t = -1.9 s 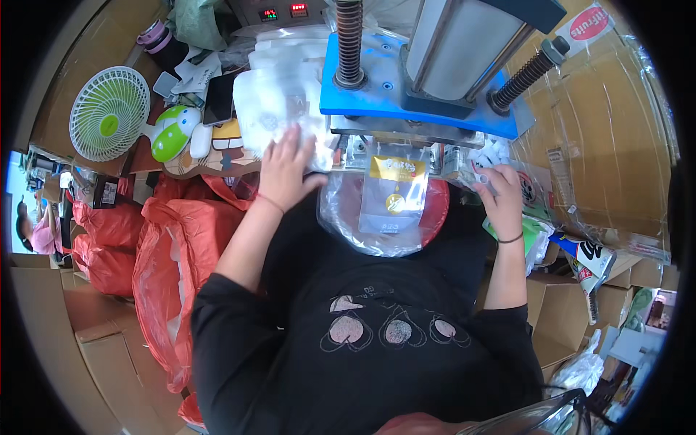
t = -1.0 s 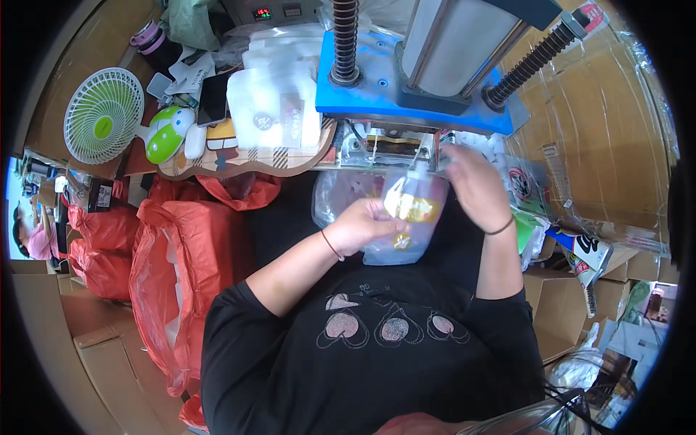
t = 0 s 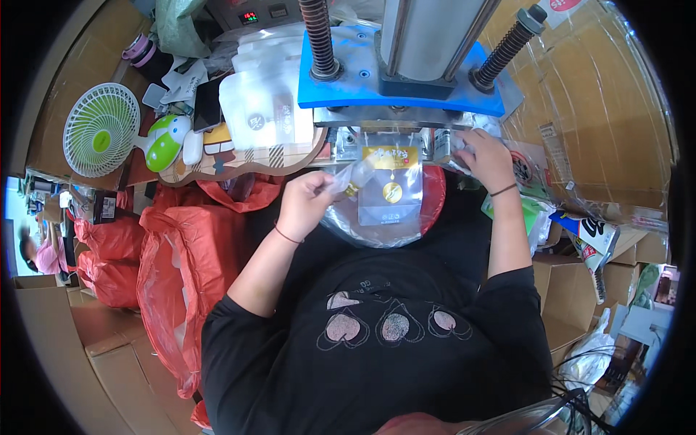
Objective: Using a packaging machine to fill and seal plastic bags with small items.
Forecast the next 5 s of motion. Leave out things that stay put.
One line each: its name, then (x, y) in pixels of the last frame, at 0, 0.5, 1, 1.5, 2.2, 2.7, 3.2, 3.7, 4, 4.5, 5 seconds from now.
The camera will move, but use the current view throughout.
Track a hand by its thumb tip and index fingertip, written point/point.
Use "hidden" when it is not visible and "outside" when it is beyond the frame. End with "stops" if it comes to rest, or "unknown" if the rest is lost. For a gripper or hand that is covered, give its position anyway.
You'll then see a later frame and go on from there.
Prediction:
clear pouch with gold label: (352, 179) (396, 208) (393, 190) (388, 179) hidden hidden hidden hidden hidden hidden hidden
clear pouch with gold label: (266, 111) (266, 111) (266, 111) (269, 117) (394, 203) (386, 174) (386, 179) hidden hidden hidden hidden
clear pouch with gold label: hidden hidden hidden hidden (266, 108) (266, 108) (286, 142) (383, 197) (402, 212) (395, 188) (390, 181)
clear pouch with gold label: hidden hidden hidden hidden hidden hidden hidden (263, 108) (263, 108) (263, 108) (275, 130)
white plastic spout: (459, 144) (414, 176) (397, 137) hidden hidden hidden hidden hidden hidden hidden hidden
white plastic spout: hidden hidden hidden (474, 163) (409, 162) (388, 126) hidden hidden hidden hidden hidden
white plastic spout: hidden hidden hidden hidden hidden (458, 163) (432, 200) (406, 158) (429, 163) (396, 138) hidden
left hand: (339, 186)/(339, 187) (389, 211)/(389, 213) (393, 190)/(398, 184) (309, 148)/(286, 122) (386, 208)/(388, 209) (385, 181)/(391, 176) (292, 157)/(283, 136) (367, 205)/(367, 207) (393, 220)/(396, 224) (390, 199)/(396, 198) (299, 155)/(297, 129)
right hand: (465, 146)/(463, 135) (420, 176)/(419, 170) (467, 159)/(470, 142) (470, 171)/(469, 159) (416, 167)/(420, 159) (450, 173)/(454, 147) (432, 205)/(435, 188) (407, 168)/(409, 161) (434, 162)/(436, 161) (473, 149)/(475, 143) (472, 159)/(478, 146)

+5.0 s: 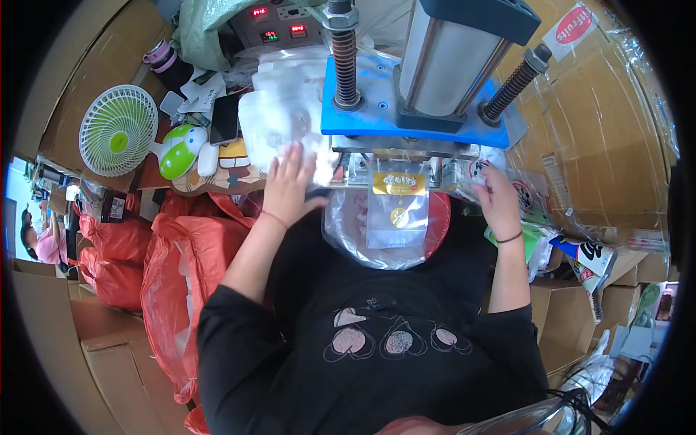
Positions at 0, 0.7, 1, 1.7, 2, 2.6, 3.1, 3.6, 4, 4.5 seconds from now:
clear pouch with gold label: (291, 150) (396, 231) (402, 223) (399, 204) (399, 204) hidden hidden hidden hidden hidden
clear pouch with gold label: hidden (282, 130) (282, 130) (307, 179) (363, 206) (302, 251) (306, 243) (313, 241) (315, 239) (321, 238)
white plastic spout: (480, 176) (416, 198) (409, 175) hidden hidden hidden hidden hidden hidden hidden
white plastic spout: hidden hidden hidden (481, 172) (450, 230) hidden hidden hidden hidden hidden
left hand: (311, 176)/(311, 151) (388, 229)/(393, 228) (404, 226)/(410, 220) (313, 189)/(308, 168) (352, 209)/(351, 212) (294, 249)/(304, 247) (300, 241)/(309, 241) (309, 237)/(321, 237) (314, 235)/(327, 236) (318, 234)/(332, 238)
right hand: (476, 185)/(483, 173) (419, 190)/(422, 185) (461, 171)/(460, 157) (484, 178)/(485, 163) (468, 184)/(466, 173) (399, 249)/(396, 244) (384, 244)/(381, 241) (381, 241)/(379, 243) (368, 229)/(367, 229) (354, 218)/(351, 217)

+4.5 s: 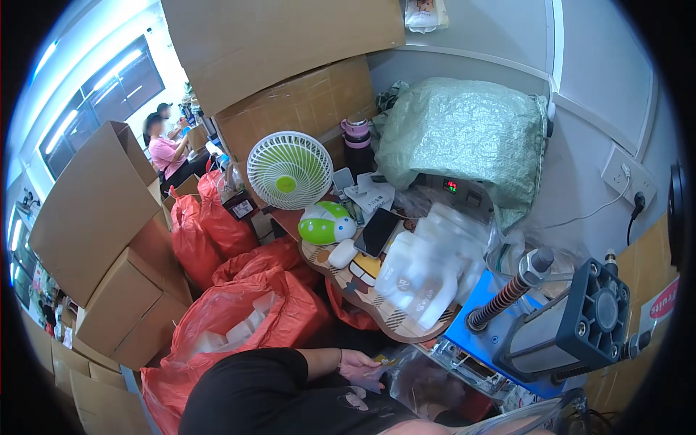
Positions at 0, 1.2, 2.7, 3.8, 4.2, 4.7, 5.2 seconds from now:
clear pouch with gold label: (377, 368) (402, 396) (433, 428) (452, 390) hidden hidden hidden
clear pouch with gold label: (416, 278) (416, 278) (416, 278) (415, 330) (438, 401) (455, 388) (452, 389)
clear pouch with gold label: hidden hidden hidden hidden (419, 285) (419, 285) (410, 330)
white plastic spout: hidden hidden hidden (517, 406) (469, 384) (485, 354) hidden
left hand: (377, 363)/(385, 373) (399, 393)/(403, 393) (426, 428)/(431, 429) (403, 347)/(410, 336) (428, 401)/(429, 401) (451, 392)/(459, 389) (402, 339)/(421, 325)
right hand: (412, 364)/(410, 362) (405, 413)/(403, 404) (475, 406)/(477, 398) (511, 407)/(519, 401) (478, 384)/(477, 383) (517, 405)/(525, 394) (511, 412)/(523, 403)

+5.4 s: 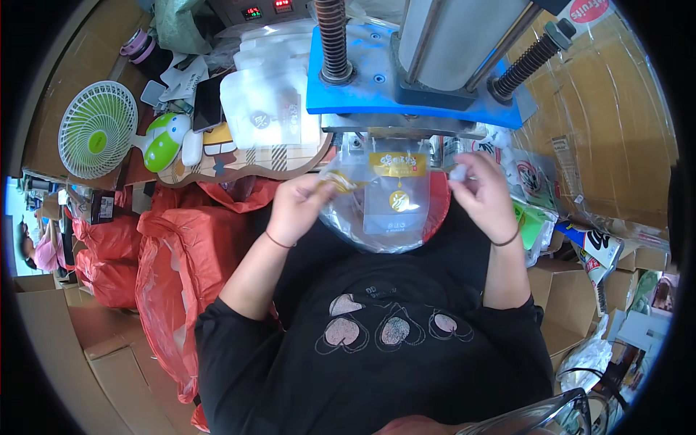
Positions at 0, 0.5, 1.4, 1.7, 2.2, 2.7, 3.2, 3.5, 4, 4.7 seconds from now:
clear pouch with gold label: (341, 181) (405, 229) (395, 185) (395, 185) hidden hidden hidden hidden hidden hidden
clear pouch with gold label: (269, 109) (269, 109) (297, 156) (358, 193) (409, 228) (395, 187) (395, 187) hidden hidden hidden
clear pouch with gold label: hidden hidden hidden (268, 111) (268, 111) (268, 111) (345, 183) (391, 213) (399, 184) (396, 186)
clear pouch with gold label: hidden hidden hidden hidden hidden hidden (269, 109) (269, 109) (269, 109) (327, 171)
white plastic spout: (459, 173) (424, 188) hidden hidden hidden hidden hidden hidden hidden hidden
white plastic spout: hidden hidden (484, 157) (433, 183) (426, 181) hidden hidden hidden hidden hidden
white plastic spout: hidden hidden hidden hidden hidden (476, 148) (435, 174) (410, 171) (401, 131) hidden
left hand: (334, 192)/(333, 185) (402, 228)/(407, 225) (310, 163)/(303, 141) (355, 194)/(354, 197) (410, 228)/(415, 222) (351, 155)/(338, 137) (335, 189)/(335, 187) (392, 218)/(390, 218) (399, 182)/(407, 172) (309, 179)/(312, 172)
right hand: (451, 184)/(456, 164) (420, 183)/(419, 174) (483, 165)/(485, 153) (430, 187)/(429, 177) (434, 175)/(429, 163) (473, 153)/(473, 142) (440, 177)/(441, 163) (419, 174)/(417, 167) (468, 144)/(467, 129) (483, 164)/(485, 150)

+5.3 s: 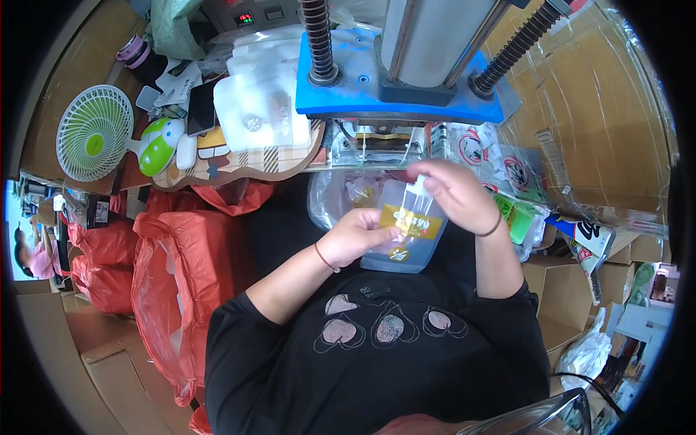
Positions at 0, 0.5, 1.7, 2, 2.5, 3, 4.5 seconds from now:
clear pouch with gold label: (405, 226) (387, 185) hidden hidden hidden hidden hidden
clear pouch with gold label: (262, 111) (262, 111) (405, 228) (409, 229) (386, 183) (383, 184) hidden
clear pouch with gold label: hidden hidden (262, 112) (262, 112) (262, 112) (296, 166) (384, 185)
white plastic spout: hidden hidden (427, 179) (428, 191) (389, 134) hidden hidden
white plastic spout: hidden hidden hidden hidden (457, 183) (433, 188) hidden
left hand: (397, 231)/(402, 227) (367, 175)/(365, 163) (395, 224)/(401, 230) (399, 231)/(403, 233) (384, 184)/(389, 180) (299, 178)/(295, 153) (302, 175)/(303, 152)
right hand: (422, 186)/(415, 179) (459, 147)/(459, 134) (427, 179)/(425, 173) (427, 190)/(429, 179) (459, 182)/(450, 172) (431, 193)/(429, 181) (465, 147)/(467, 138)

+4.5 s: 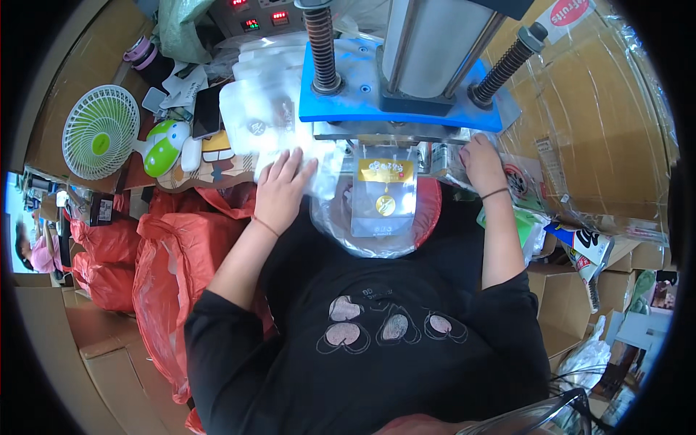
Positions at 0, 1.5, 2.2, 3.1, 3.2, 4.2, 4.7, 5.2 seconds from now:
clear pouch with gold label: (299, 161) (382, 192) hidden hidden hidden hidden hidden hidden
clear pouch with gold label: hidden (259, 120) (376, 211) (385, 191) (385, 191) hidden hidden hidden
clear pouch with gold label: hidden hidden (264, 118) (264, 118) (264, 119) (390, 214) (384, 195) (384, 195)
clear pouch with gold label: hidden hidden hidden hidden hidden (261, 118) (263, 118) (346, 199)
white plastic spout: hidden (460, 151) (423, 184) hidden hidden hidden hidden hidden
white plastic spout: hidden hidden hidden hidden (467, 156) (402, 164) hidden hidden
left hand: (304, 181)/(304, 158) (325, 156)/(303, 137) (362, 214)/(358, 213) (342, 159)/(331, 141) (303, 145)/(286, 123) (389, 221)/(396, 214) (306, 148)/(289, 125) (343, 202)/(341, 199)
right hand: (465, 154)/(467, 145) (462, 157)/(461, 145) (413, 193)/(419, 183) (466, 163)/(467, 151) (468, 160)/(471, 149) (451, 155)/(450, 139) (463, 162)/(462, 144) (445, 182)/(440, 168)

